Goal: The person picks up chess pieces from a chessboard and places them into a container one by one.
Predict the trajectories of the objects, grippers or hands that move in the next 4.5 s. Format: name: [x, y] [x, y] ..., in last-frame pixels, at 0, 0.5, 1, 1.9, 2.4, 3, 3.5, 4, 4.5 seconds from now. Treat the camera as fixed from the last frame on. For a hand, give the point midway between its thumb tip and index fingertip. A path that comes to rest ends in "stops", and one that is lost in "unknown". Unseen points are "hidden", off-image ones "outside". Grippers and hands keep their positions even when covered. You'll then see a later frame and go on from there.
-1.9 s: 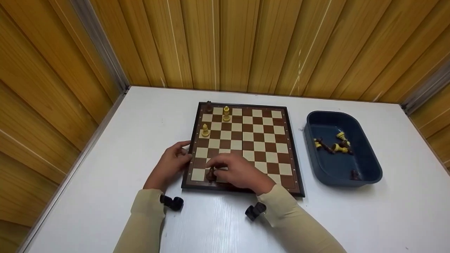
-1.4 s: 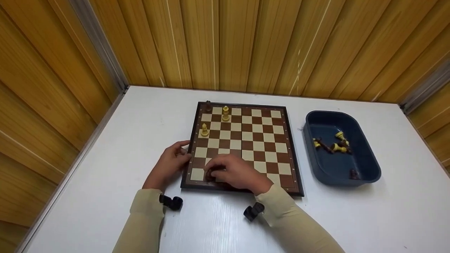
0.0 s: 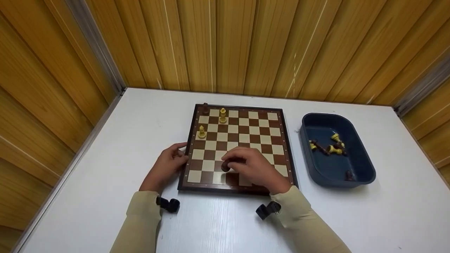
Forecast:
dark brown chess bishop: [226, 165] [234, 163] [245, 160] [264, 152] [283, 146] [301, 142] [314, 142] [318, 144] [320, 144]
right hand: [229, 165] [236, 161] [248, 158] [268, 151] [290, 144] [308, 139] [321, 139] [325, 144] [327, 144]

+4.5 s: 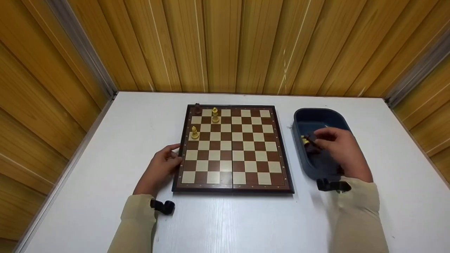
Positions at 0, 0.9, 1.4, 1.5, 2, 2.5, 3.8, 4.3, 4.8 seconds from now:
dark brown chess bishop: [311, 138] hidden hidden hidden [320, 155] stops
right hand: [319, 139] [311, 140] [298, 137] [294, 136] [273, 128] [252, 120] [223, 113] [217, 112] [218, 113]

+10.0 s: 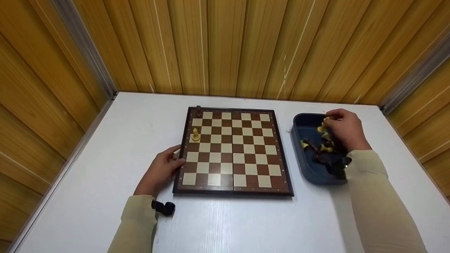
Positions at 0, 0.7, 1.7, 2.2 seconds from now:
tall yellow chess king: [324, 125] [326, 138] hidden hidden
right hand: [329, 119] [326, 117] [306, 112] [291, 112]

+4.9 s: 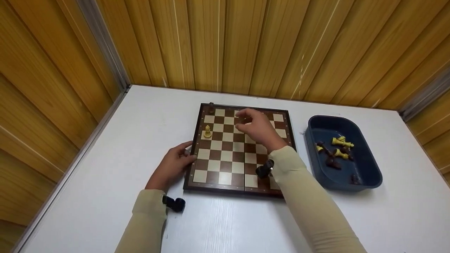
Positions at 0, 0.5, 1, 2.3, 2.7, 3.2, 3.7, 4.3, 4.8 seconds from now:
yellow chess bishop: [207, 132] [207, 132] [207, 132] [207, 132] [208, 130] [214, 128] [225, 125] [241, 123] [253, 122]
right hand: [240, 123] [229, 125] [220, 126] [209, 131] [211, 128] [217, 125] [227, 123] [243, 121] [256, 120]

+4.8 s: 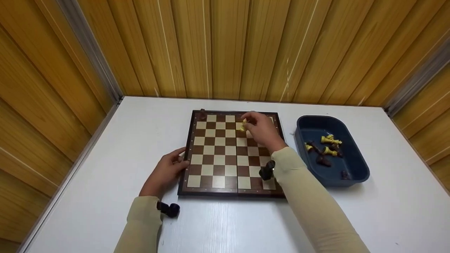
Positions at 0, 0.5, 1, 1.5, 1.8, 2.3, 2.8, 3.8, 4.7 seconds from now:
yellow chess bishop: [243, 126] [256, 122] [270, 119] [285, 117] [293, 118] [306, 120] [314, 122] [323, 128] [307, 138]
right hand: [246, 124] [259, 121] [275, 117] [290, 114] [298, 115] [312, 116] [319, 119] [328, 126] [327, 126]

